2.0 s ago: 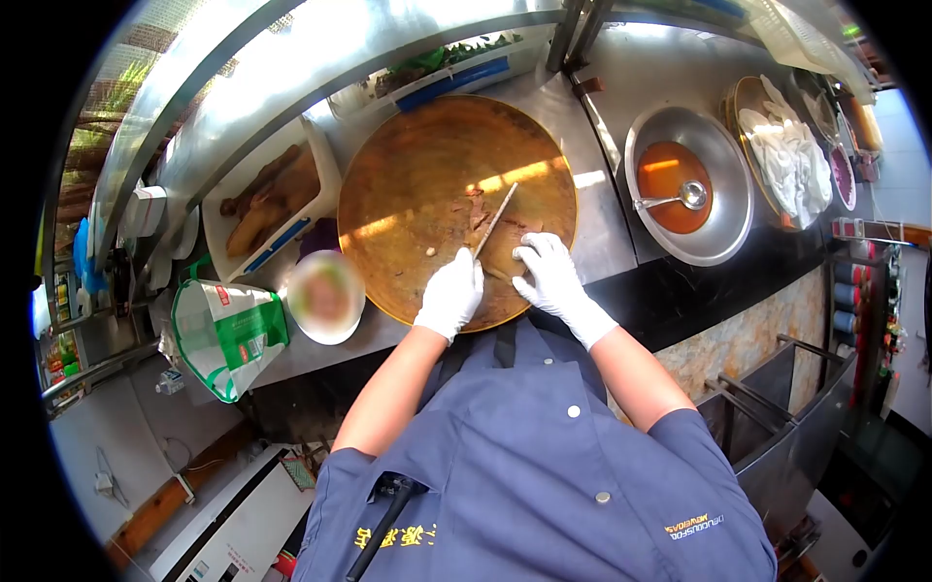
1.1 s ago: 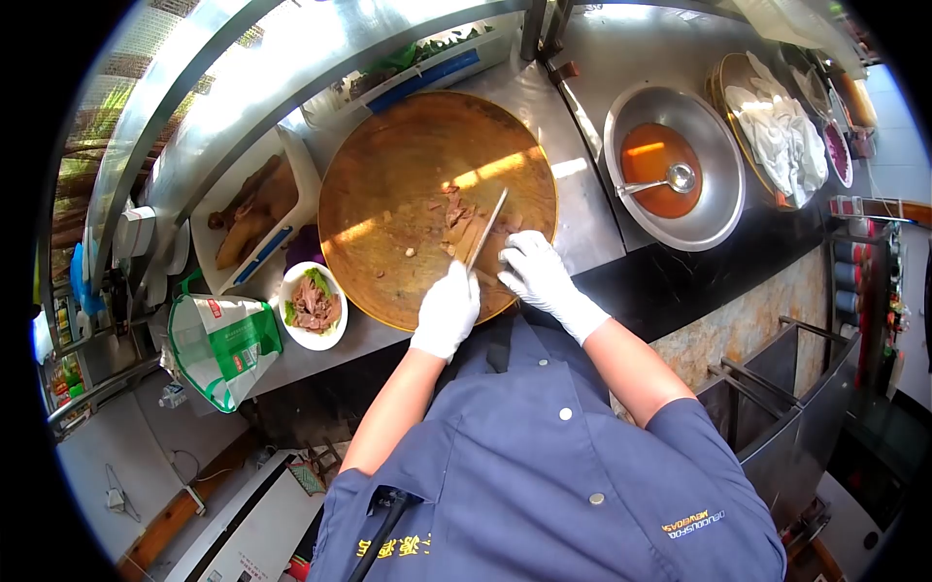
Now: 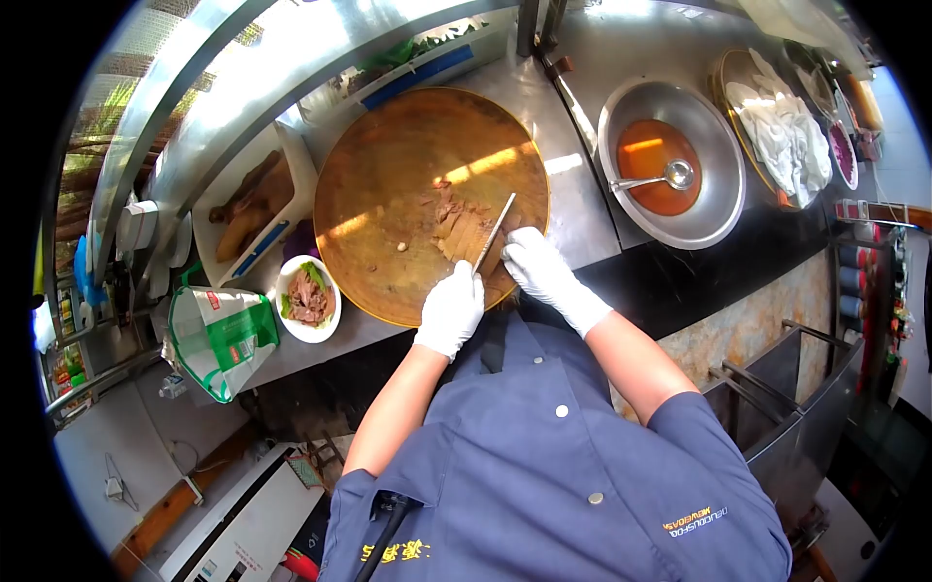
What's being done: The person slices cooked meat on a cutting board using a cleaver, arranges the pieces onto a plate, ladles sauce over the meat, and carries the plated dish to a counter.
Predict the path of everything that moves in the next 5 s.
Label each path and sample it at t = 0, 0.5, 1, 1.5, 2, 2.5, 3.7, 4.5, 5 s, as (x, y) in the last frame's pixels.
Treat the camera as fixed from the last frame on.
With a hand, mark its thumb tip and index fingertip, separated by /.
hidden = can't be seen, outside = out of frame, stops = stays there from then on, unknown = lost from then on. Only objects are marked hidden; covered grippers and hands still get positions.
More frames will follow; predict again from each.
cleaver with wooden handle: (491, 239) (500, 246) (458, 220) (456, 223) (450, 224) (440, 220) (459, 235) (397, 314) (457, 279)
sliced cooked meat: (475, 237) (477, 239) (474, 243) (469, 243) (470, 242) (462, 239) (479, 247) (456, 249) (467, 241)
left hand: (477, 277)/(467, 279) (487, 284)/(477, 285) (448, 268)/(436, 271) (443, 265)/(432, 268) (438, 259)/(427, 262) (430, 257)/(420, 262) (449, 277)/(441, 282) (406, 334)/(413, 342) (476, 290)/(483, 295)
right hand: (507, 263)/(508, 255) (507, 284)/(507, 269) (503, 267)/(493, 246) (493, 266)/(475, 246) (504, 276)/(486, 252) (473, 268)/(459, 246) (507, 279)/(496, 244) (480, 277)/(436, 232) (492, 263)/(443, 226)

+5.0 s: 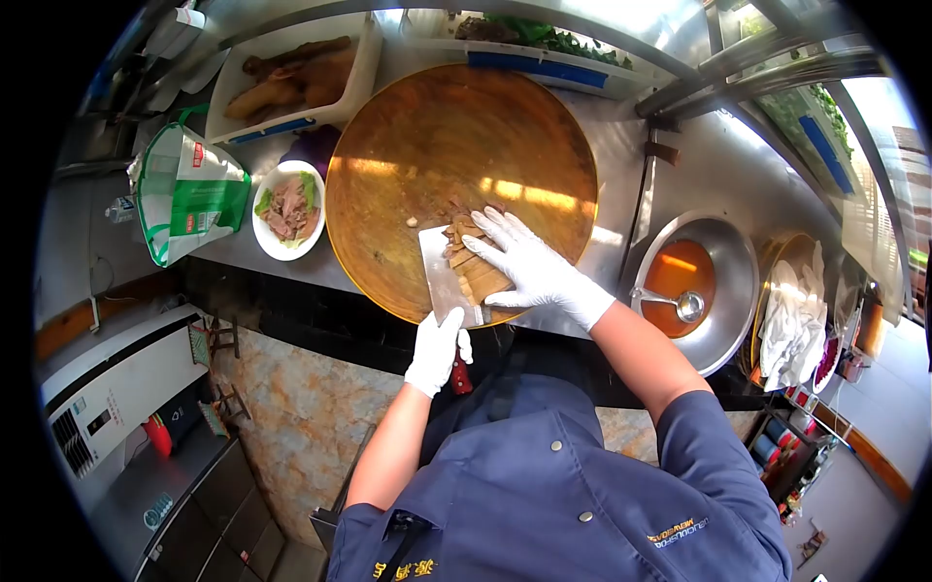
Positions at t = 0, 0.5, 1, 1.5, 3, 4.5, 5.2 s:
cleaver with wooden handle: (449, 288) (446, 284) (348, 258) (257, 249) (368, 249) (286, 193) (417, 185)
sliced cooked meat: (481, 262) (471, 259) (352, 227) (281, 209) (289, 208) stops
left hand: (460, 310)/(463, 317) (463, 307)/(467, 314) (349, 286)/(357, 295) (239, 267)/(245, 272) (356, 273)/(360, 281) (240, 232)/(248, 232) (256, 171)/(262, 164)
right hand: (492, 298)/(469, 236) (467, 285)/(466, 227) (340, 257)/(331, 215) (266, 221)/(265, 194) (467, 242)/(466, 212) (343, 206)/(350, 200) (423, 289)/(428, 283)

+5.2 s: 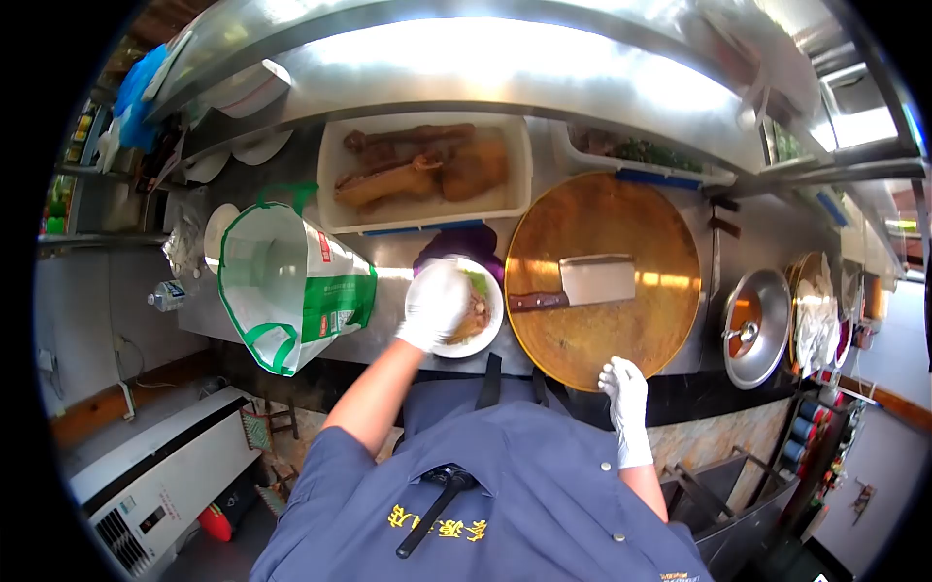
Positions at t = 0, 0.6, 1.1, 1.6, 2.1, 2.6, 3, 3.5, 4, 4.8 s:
sliced cooked meat: (466, 314) (450, 319) (566, 471) (666, 521) (693, 534) outside outside stops
white bowl with lettuce and meat: (457, 306) (451, 318) (570, 472) (669, 522) (691, 536) outside outside stops
steel basin of sauce: (756, 329) (756, 329) (756, 329) (756, 329) (755, 336) (736, 419) (720, 485) outside outside outside
steel ladle: (743, 333) (743, 333) (743, 333) (743, 333) (739, 337) (731, 415) (723, 480) outside outside outside
left hand: (464, 279)/(463, 271) (420, 341)/(431, 318) (531, 452)/(545, 433) (673, 464)/(666, 456) (720, 354)/(714, 356) (702, 444)/(709, 434) (690, 492)/(696, 488) outside outside outside
right hand: (615, 365)/(612, 359) (546, 431)/(543, 422) (566, 497)/(573, 470) (642, 544)/(647, 529) (664, 538)/(668, 530) outside/(575, 581) outside/(566, 581) outside outside outside

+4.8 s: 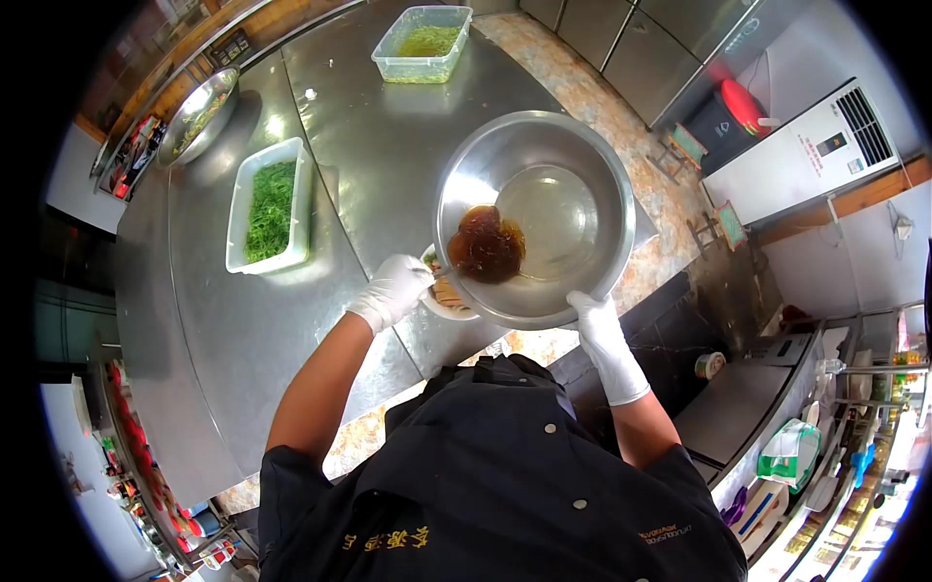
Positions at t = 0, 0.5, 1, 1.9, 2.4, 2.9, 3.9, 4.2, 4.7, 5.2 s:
steel basin of sauce: (533, 220) (565, 223) (579, 230) (474, 223) (337, 340) (327, 359) hidden hidden hidden hidden
steel ladle: (454, 262) (446, 266) (431, 266) (447, 281) (350, 377) (342, 392) hidden hidden hidden hidden
left hand: (430, 277)/(434, 284) (402, 290)/(407, 293) (404, 308)/(400, 303) (413, 328)/(429, 330) (346, 415)/(344, 417) (337, 438)/(350, 434) (596, 310)/(596, 307) (626, 348)/(624, 349) (532, 552)/(531, 553) outside
right hand: (570, 297)/(569, 281) (594, 297)/(594, 278) (605, 304)/(605, 287) (529, 293)/(524, 279) (396, 350)/(395, 348) (452, 276)/(412, 306) (721, 362)/(717, 370) (611, 528)/(604, 532) outside/(400, 580) (292, 566)/(292, 566)

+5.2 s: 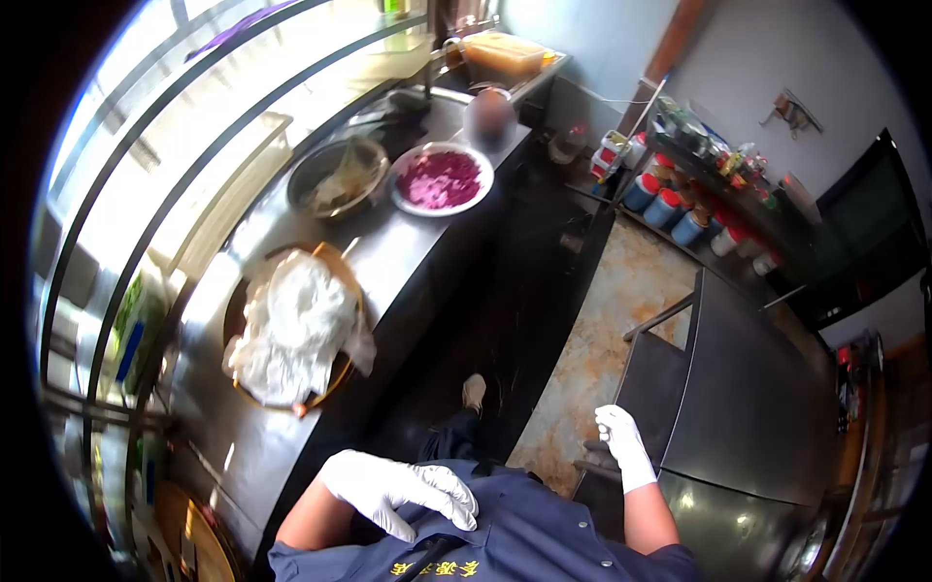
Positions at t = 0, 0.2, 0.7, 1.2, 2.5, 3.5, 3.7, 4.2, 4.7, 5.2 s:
left hand: (418, 542)/(469, 530) (481, 376)/(537, 356) (609, 159)/(636, 162) (609, 76)/(617, 86) (463, 66)/(459, 67) (465, 61)/(460, 65) (463, 68)/(463, 72) (506, 59)/(495, 66) (661, 175)/(654, 183) (661, 283)/(655, 293)
right hand: (599, 415)/(598, 413) (641, 383)/(641, 383) (663, 280)/(664, 280) (622, 137)/(620, 140) (456, 66)/(452, 69) (464, 74)/(457, 74) (465, 61)/(459, 66) (484, 36)/(483, 43) (547, 68)/(553, 71) (473, 247)/(477, 249)

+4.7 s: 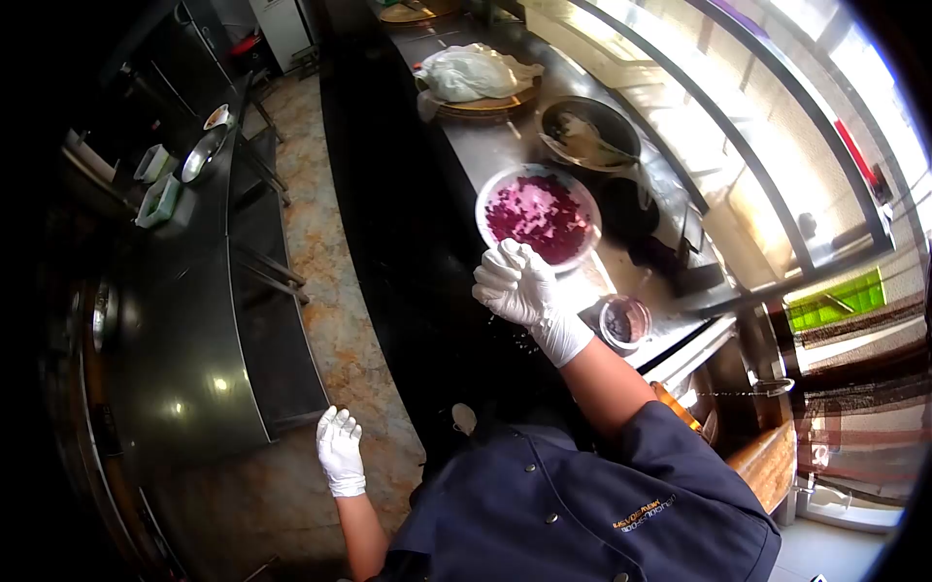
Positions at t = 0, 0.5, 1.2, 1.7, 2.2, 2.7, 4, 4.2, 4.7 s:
sliced cooked meat: (217, 116) (217, 116) (217, 116) (217, 116) (217, 116) (221, 107) (165, 98) (157, 121) (130, 159)
white bowl with lettuce and meat: (217, 118) (217, 118) (217, 118) (217, 118) (221, 131) (220, 101) (166, 98) (158, 121) (131, 159)
left hand: (326, 424)/(331, 407) (288, 348)/(293, 349) (283, 192)/(281, 193) (251, 106)/(253, 105) (222, 140)/(223, 144) (226, 106)/(223, 113) (206, 114)/(209, 119) (198, 126)/(201, 128) (128, 188)/(129, 192)
right hand: (528, 242)/(525, 263) (426, 173)/(423, 178) (396, 113)/(395, 115) (375, 73)/(375, 75) (327, 43)/(328, 47) (288, 42)/(287, 46) (172, 91)/(171, 98) (163, 113)/(162, 119) (135, 152)/(136, 157)

